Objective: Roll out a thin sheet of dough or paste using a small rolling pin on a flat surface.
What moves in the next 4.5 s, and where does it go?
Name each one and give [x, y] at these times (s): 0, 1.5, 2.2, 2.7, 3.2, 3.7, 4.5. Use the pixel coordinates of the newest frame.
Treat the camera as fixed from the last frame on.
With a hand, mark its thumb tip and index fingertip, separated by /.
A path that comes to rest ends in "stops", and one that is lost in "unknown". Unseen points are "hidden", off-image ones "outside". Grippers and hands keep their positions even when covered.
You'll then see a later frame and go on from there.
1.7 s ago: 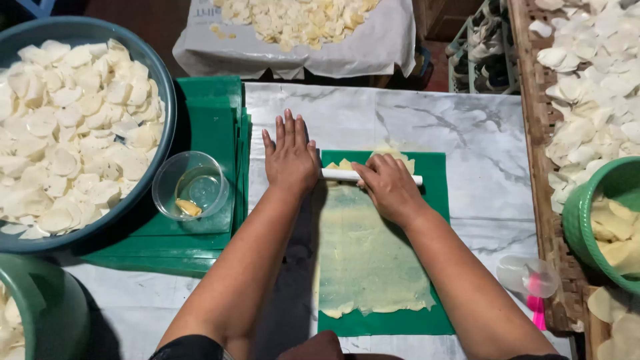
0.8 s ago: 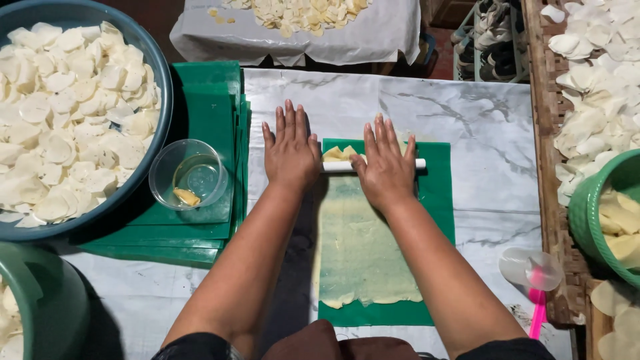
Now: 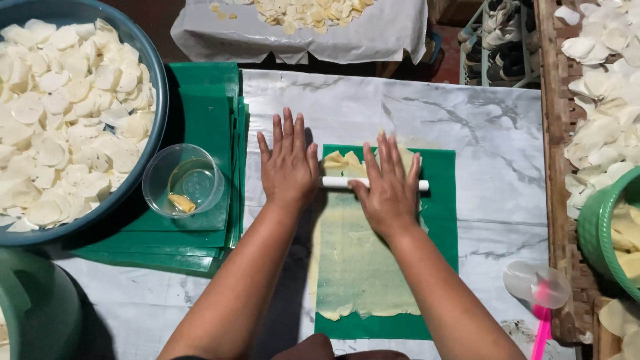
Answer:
small white rolling pin: [366, 184] [361, 165] [359, 163] [360, 178] [361, 183] [361, 159] [337, 235]
left hand: [316, 145]/[300, 118] [310, 141]/[295, 115] [311, 135]/[294, 108] [307, 167]/[293, 140] [310, 173]/[297, 145] [308, 112]/[289, 89] [306, 228]/[297, 196]
right hand: [348, 179]/[365, 145] [344, 170]/[367, 135] [342, 161]/[368, 126] [346, 194]/[368, 157] [347, 201]/[370, 164] [341, 133]/[362, 99] [372, 246]/[363, 226]

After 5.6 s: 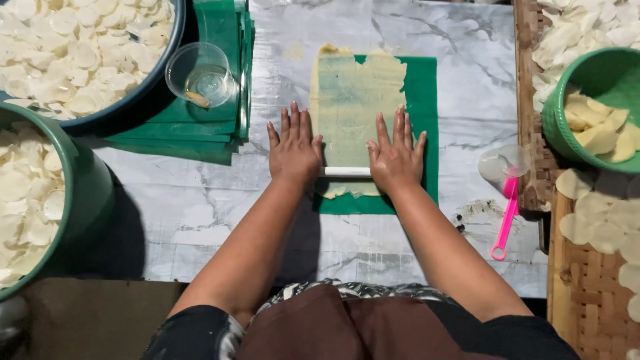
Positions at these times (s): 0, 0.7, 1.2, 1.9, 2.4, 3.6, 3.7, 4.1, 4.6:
small white rolling pin: [348, 172] [348, 213] [369, 153] [364, 105] [357, 89] [362, 69] [361, 72] [362, 62] [362, 71]
left hand: [320, 136]/[304, 111] [306, 223]/[309, 198] [317, 152]/[319, 142] [349, 70]/[339, 44] [346, 75]/[334, 53] [341, 27]/[323, 10] [340, 40]/[323, 19] [339, 13]/outside [340, 43]/[318, 21]
right hand: [368, 143]/[379, 117] [386, 224]/[378, 205] [378, 178]/[395, 145] [385, 67]/[403, 40] [384, 75]/[400, 51] [376, 40]/[392, 16] [374, 57]/[393, 28] [375, 21]/outside [375, 49]/[401, 17]

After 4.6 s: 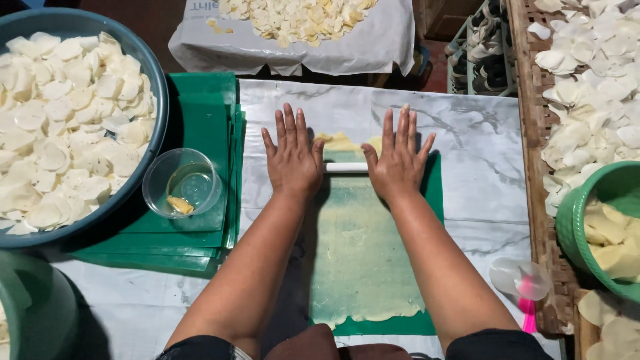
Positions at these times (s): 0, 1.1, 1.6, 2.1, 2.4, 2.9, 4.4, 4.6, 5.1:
small white rolling pin: [348, 167] [338, 164] [331, 210] [345, 255] [348, 265] [353, 281] [356, 346] [360, 355] outside
left hand: [324, 139]/[299, 112] [310, 132]/[293, 107] [288, 215]/[297, 203] [321, 214]/[304, 181] [320, 243]/[311, 210] [324, 254]/[310, 216] [300, 359]/[313, 339] outside/[316, 346] outside/[314, 352]
right hand: [362, 145]/[389, 112] [346, 143]/[369, 113] [363, 219]/[359, 203] [377, 214]/[395, 185] [377, 240]/[381, 212] [392, 251]/[407, 226] outside outside [611, 219]/[624, 232]

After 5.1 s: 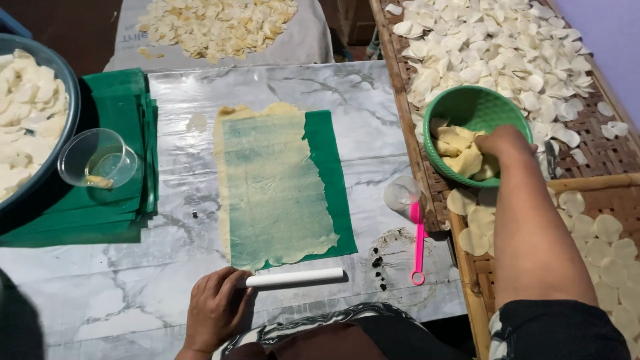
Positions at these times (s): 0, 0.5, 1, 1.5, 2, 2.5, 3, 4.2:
small white rolling pin: [290, 278] [291, 278] [291, 279] [291, 280] [291, 280] [289, 280] [289, 279] [276, 254]
small lump of yellow dough: hidden hidden hidden hidden hidden [468, 153] [474, 152] [331, 193]
left hand: [251, 290]/[247, 273] [251, 290]/[248, 273] [252, 292]/[247, 276] [252, 293]/[248, 277] [251, 292]/[247, 276] [249, 293]/[244, 278] [248, 294]/[243, 278] [229, 274]/[225, 261]
right hand: [476, 139]/[491, 150] [482, 135]/[494, 138] [453, 153]/[453, 142] [433, 148]/[452, 132] [465, 124]/[474, 123] [455, 160]/[480, 150] [465, 157]/[479, 144] [336, 202]/[340, 198]

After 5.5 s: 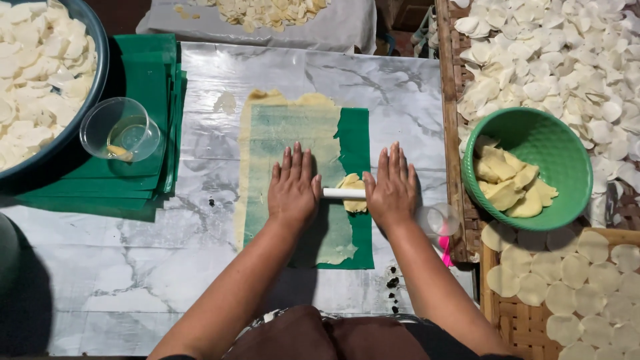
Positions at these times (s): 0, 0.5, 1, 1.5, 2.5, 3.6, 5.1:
small white rolling pin: [345, 194] [346, 191] [345, 186] [351, 188] [354, 192] [348, 190] [350, 227]
left hand: [320, 177]/[308, 151] [320, 175]/[310, 148] [318, 165]/[307, 138] [325, 170]/[311, 145] [327, 161]/[316, 132] [316, 164]/[300, 138] [320, 221]/[310, 191]
right hand: [365, 173]/[384, 150] [366, 174]/[386, 150] [365, 160]/[384, 137] [369, 167]/[384, 174] [378, 162]/[394, 139] [370, 171]/[380, 183] [369, 225]/[386, 198]

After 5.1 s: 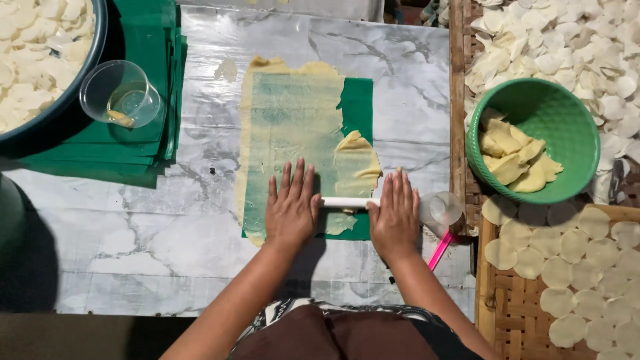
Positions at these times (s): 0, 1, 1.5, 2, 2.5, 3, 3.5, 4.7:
small white rolling pin: [350, 203] [351, 159] [359, 165] [364, 154] [361, 158] [352, 141] [352, 162] [354, 132]
left hand: [320, 196]/[311, 167] [327, 134]/[313, 108] [324, 166]/[334, 147] [329, 160]/[328, 131] [326, 158]/[319, 130] [328, 113]/[316, 88] [327, 114]/[312, 85] [309, 132]/[324, 116]
right hand: [369, 201]/[387, 175] [361, 140]/[386, 116] [374, 175]/[372, 156] [361, 170]/[381, 139] [353, 177]/[376, 146] [357, 128]/[385, 102] [376, 126]/[395, 106] [380, 147]/[377, 124]

